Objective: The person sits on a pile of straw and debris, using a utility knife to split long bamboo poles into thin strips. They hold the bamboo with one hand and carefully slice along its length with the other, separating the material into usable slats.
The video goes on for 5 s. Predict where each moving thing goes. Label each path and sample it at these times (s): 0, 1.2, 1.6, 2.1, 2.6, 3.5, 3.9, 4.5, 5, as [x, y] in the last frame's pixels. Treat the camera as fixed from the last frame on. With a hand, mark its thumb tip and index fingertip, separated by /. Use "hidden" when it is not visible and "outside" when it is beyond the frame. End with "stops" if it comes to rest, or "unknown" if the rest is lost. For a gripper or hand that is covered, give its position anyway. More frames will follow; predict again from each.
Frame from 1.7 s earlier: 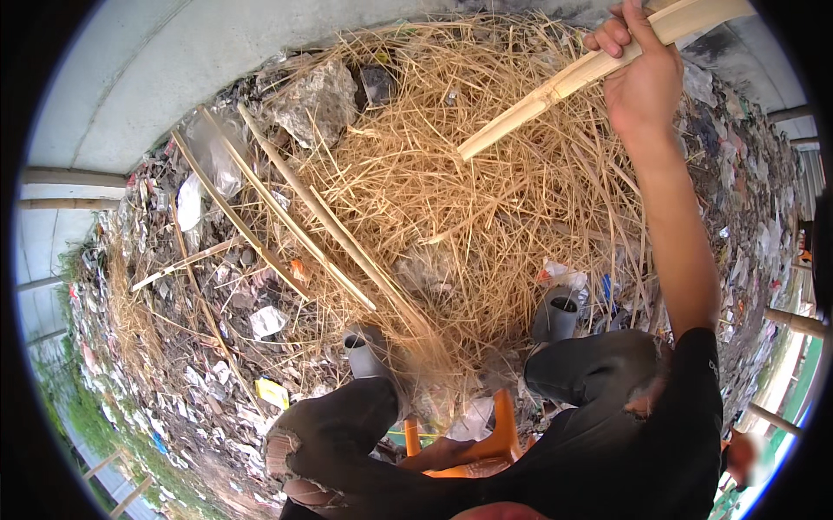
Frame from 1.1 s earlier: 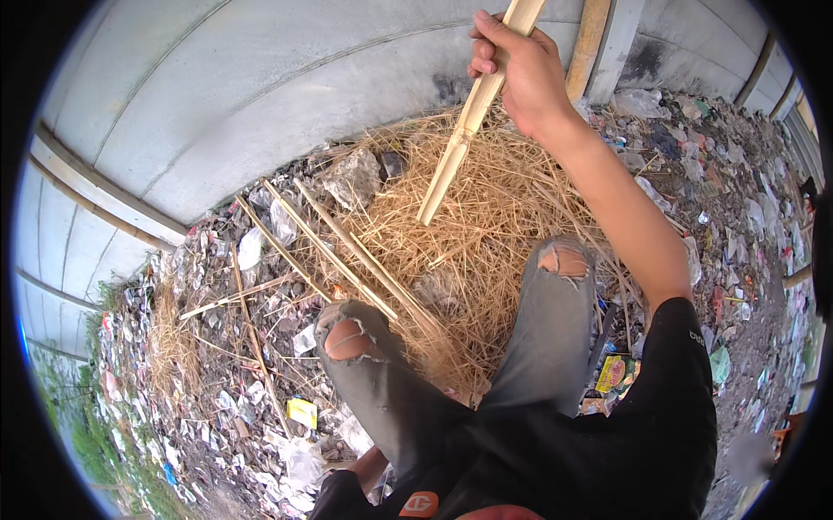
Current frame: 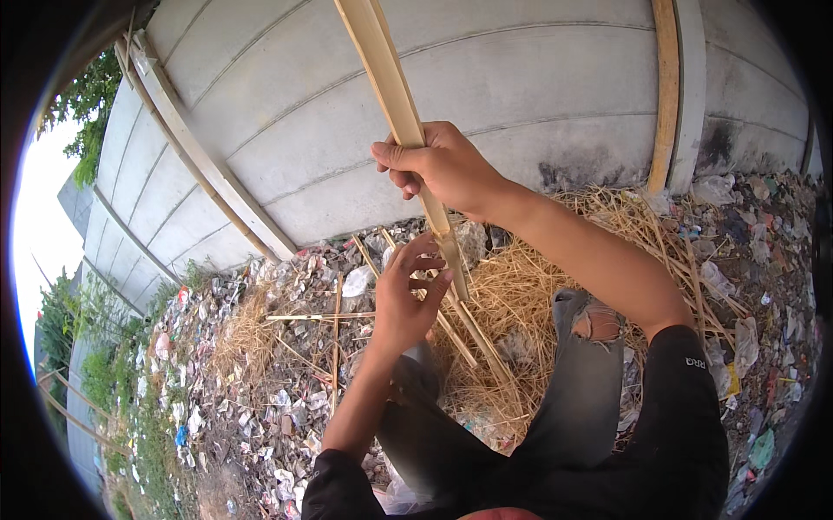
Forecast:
wide split bamboo slat: [404, 123] [407, 236] [416, 232] [418, 247] [435, 248] [445, 254] [438, 246] [344, 233] [343, 206]
left hand: [446, 272]/[429, 236] [432, 250]/[430, 258] [442, 248]/[438, 256] [436, 260]/[429, 266] [445, 251]/[438, 257] [452, 257]/[446, 261] [445, 248]/[440, 253] [372, 236]/[372, 245] [385, 214]/[394, 225]
right hand: [374, 149]/[384, 172] [468, 279]/[479, 265] [483, 287]/[485, 286] [476, 246]/[494, 258] [487, 288]/[490, 269] [475, 292]/[483, 289] [477, 285]/[492, 281] [504, 286]/[508, 268] [458, 263]/[457, 255]

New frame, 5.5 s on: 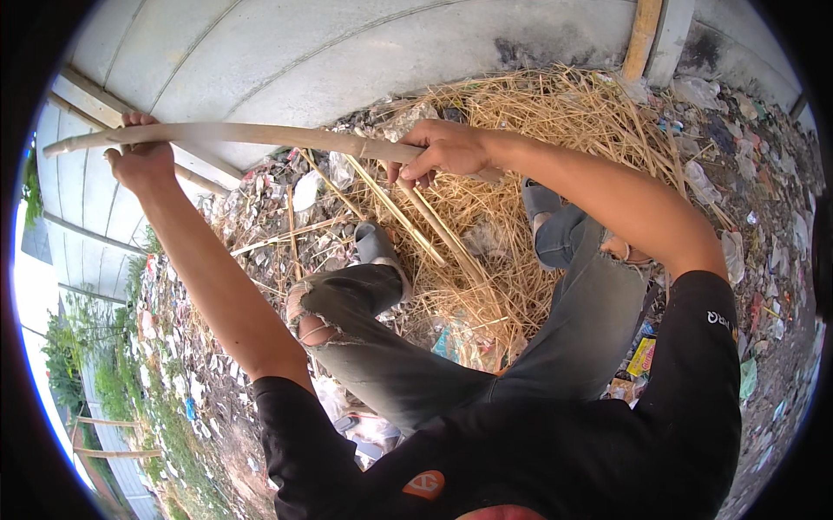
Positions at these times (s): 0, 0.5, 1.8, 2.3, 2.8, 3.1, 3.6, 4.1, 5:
wide split bamboo slat: [273, 135] [337, 116] [343, 126] [314, 127] [273, 183] [269, 249] [288, 274] [320, 272] [341, 344]
blue utility knife: hidden [639, 263] [639, 263] [639, 263] [639, 263] [639, 263] [639, 263] [639, 263] [548, 140]
left hand: [108, 156]/[126, 126] [305, 90]/[309, 85] [254, 56]/[246, 59] [211, 77]/[236, 73] [181, 177]/[213, 163] [182, 268]/[207, 252] [189, 302]/[215, 287] [194, 321]/[216, 311] [287, 417]/[304, 399]
right hand: [404, 177]/[397, 176] [641, 187]/[638, 183] [627, 329]/[637, 326] [665, 286]/[671, 284] [662, 265]/[667, 264] [653, 263]/[659, 262] [639, 269]/[643, 267] [652, 285]/[655, 281] [582, 160]/[577, 150]

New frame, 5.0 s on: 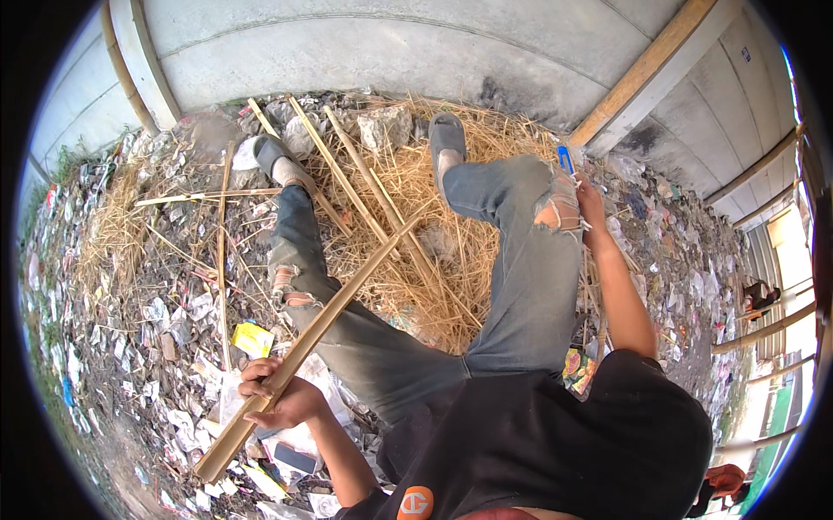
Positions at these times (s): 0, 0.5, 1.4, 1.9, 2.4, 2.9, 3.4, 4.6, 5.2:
wide split bamboo slat: [325, 316] [334, 337] [471, 282] [472, 294] [485, 276] [491, 261] [486, 273] [487, 268] [476, 282]
blue utility knife: [566, 164] [504, 215] [535, 235] [535, 250] [521, 235] [520, 232] [517, 233] stops
thin bamboo strip: [299, 166] [299, 166] [299, 166] [299, 166] [299, 166] [290, 178] [256, 244] stops
pale split bamboo strip: [341, 175] [341, 175] [341, 175] [341, 175] [341, 175] [341, 175] [341, 175] [323, 183] [291, 211]
long tan bamboo strip: [377, 192] [377, 192] [377, 192] [377, 192] [377, 192] [377, 192] [377, 192] [338, 186] [259, 226]
left hand: [243, 417]/[263, 390] [274, 409]/[279, 384] [406, 412]/[410, 369] [473, 380]/[482, 362] [325, 223]/[318, 234] [311, 247]/[301, 260] [357, 297]/[347, 302] [357, 280]/[338, 269] [285, 320]/[247, 310]
right hand: [570, 186]/[564, 179] [507, 229]/[499, 219] [529, 229]/[518, 227] [516, 243]/[527, 247] [504, 237]/[515, 240] [502, 238]/[512, 239] [498, 238]/[510, 239] [494, 242]/[506, 242] [493, 240]/[503, 241]

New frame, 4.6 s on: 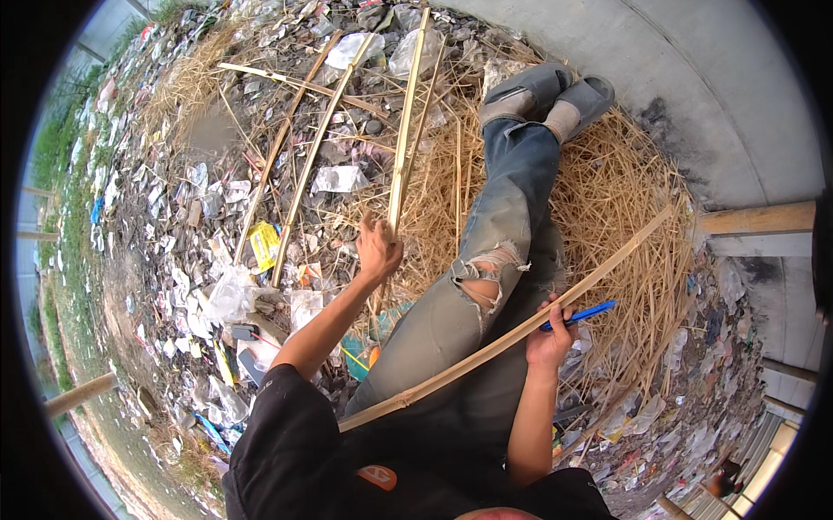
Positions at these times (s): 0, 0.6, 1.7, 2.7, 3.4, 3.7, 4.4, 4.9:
wide split bamboo slat: [527, 328] [505, 335] [618, 308] [621, 224] [694, 240] [693, 208] [760, 279] [711, 254]
blue utility knife: [578, 316] [573, 324] outside outside outside [677, 484] [634, 384] [594, 410]
pale split bamboo strip: [406, 123] [564, 380] stops
long tan bamboo strip: [419, 136] [309, 146] [496, 355] stops
left hand: [398, 243]/[383, 221] [306, 245]/[273, 220] [436, 405]/[435, 359] [510, 350]/[500, 308] [579, 358]/[592, 327] [596, 327]/[602, 277] unknown
right hand: [553, 307]/[565, 313] [553, 304]/[563, 311] [646, 285]/[656, 311] [619, 513]/[604, 503] [636, 335]/[639, 366] [624, 320]/[630, 350] [612, 326]/[599, 326] [514, 402]/[533, 412]

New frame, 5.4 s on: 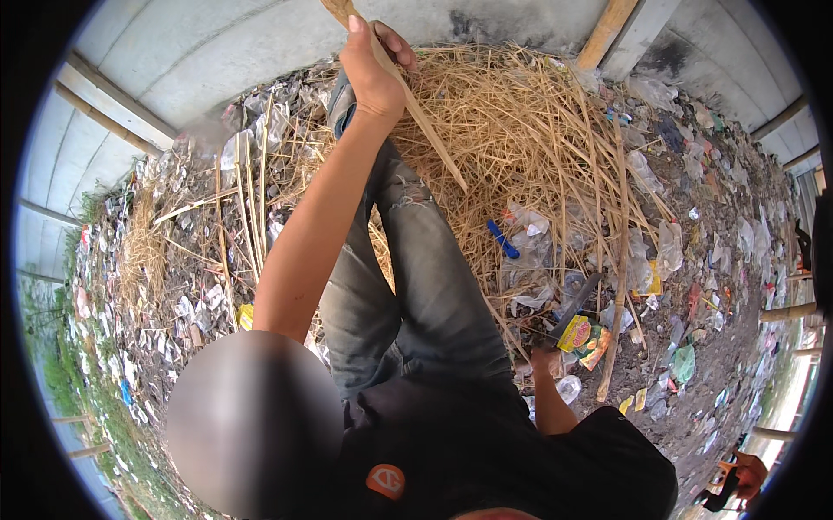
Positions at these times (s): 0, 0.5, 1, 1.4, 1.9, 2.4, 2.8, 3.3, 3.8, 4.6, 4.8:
wide split bamboo slat: [380, 55] [377, 55] [458, 78] [432, 79] [430, 79] [426, 77] [425, 57] [435, 57] [441, 59] [441, 59] [425, 57]
machete: [571, 312] [573, 298] [544, 175] [576, 126] [569, 126] [544, 128] [497, 219] [501, 241] [715, 191] [502, 213] [539, 178]
left hand: [344, 19]/[393, 45] outside/[345, 9] outside/[444, 1] outside/[399, 9] outside/[397, 9] outside/[393, 19] outside/[391, 21] outside/[401, 28] outside/[412, 28] outside/[414, 27] outside/[401, 34]
right hand: [533, 348]/[553, 350] [561, 319]/[564, 314] [511, 243]/[510, 247] [542, 197]/[527, 217] [555, 194]/[530, 215] [546, 202]/[526, 224] [501, 253]/[497, 276] [503, 265]/[497, 281] [683, 227]/[643, 208] [503, 263]/[502, 284] [537, 237]/[527, 262]

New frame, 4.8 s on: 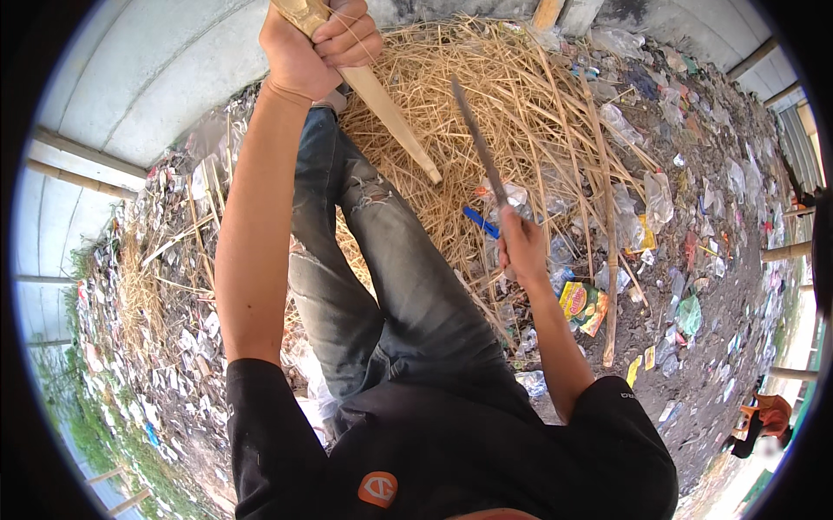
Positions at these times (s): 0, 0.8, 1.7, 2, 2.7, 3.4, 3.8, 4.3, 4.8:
wide split bamboo slat: [338, 55] [345, 45] [301, 60] [307, 47] [303, 53] [288, 47] [239, 74] [328, 70] [321, 68]
machete: [487, 159] [552, 161] [481, 122] [453, 210] [479, 127] [459, 227] [484, 166] [516, 167] [484, 229]
left hand: outside/[307, 38] outside/[314, 29] [246, 4]/[279, 55] [261, 0]/[292, 45] [263, 8]/[298, 55] [255, 16]/[288, 59] [196, 52]/[244, 85] [236, 14]/[294, 61] [246, 28]/[300, 64]
right hand: [510, 214]/[504, 241] [521, 235]/[504, 246] [482, 212]/[474, 232] [466, 248]/[467, 269] [481, 208]/[475, 227] [470, 245]/[474, 258] [486, 248]/[483, 261] [509, 259]/[503, 271] [492, 271]/[494, 293]

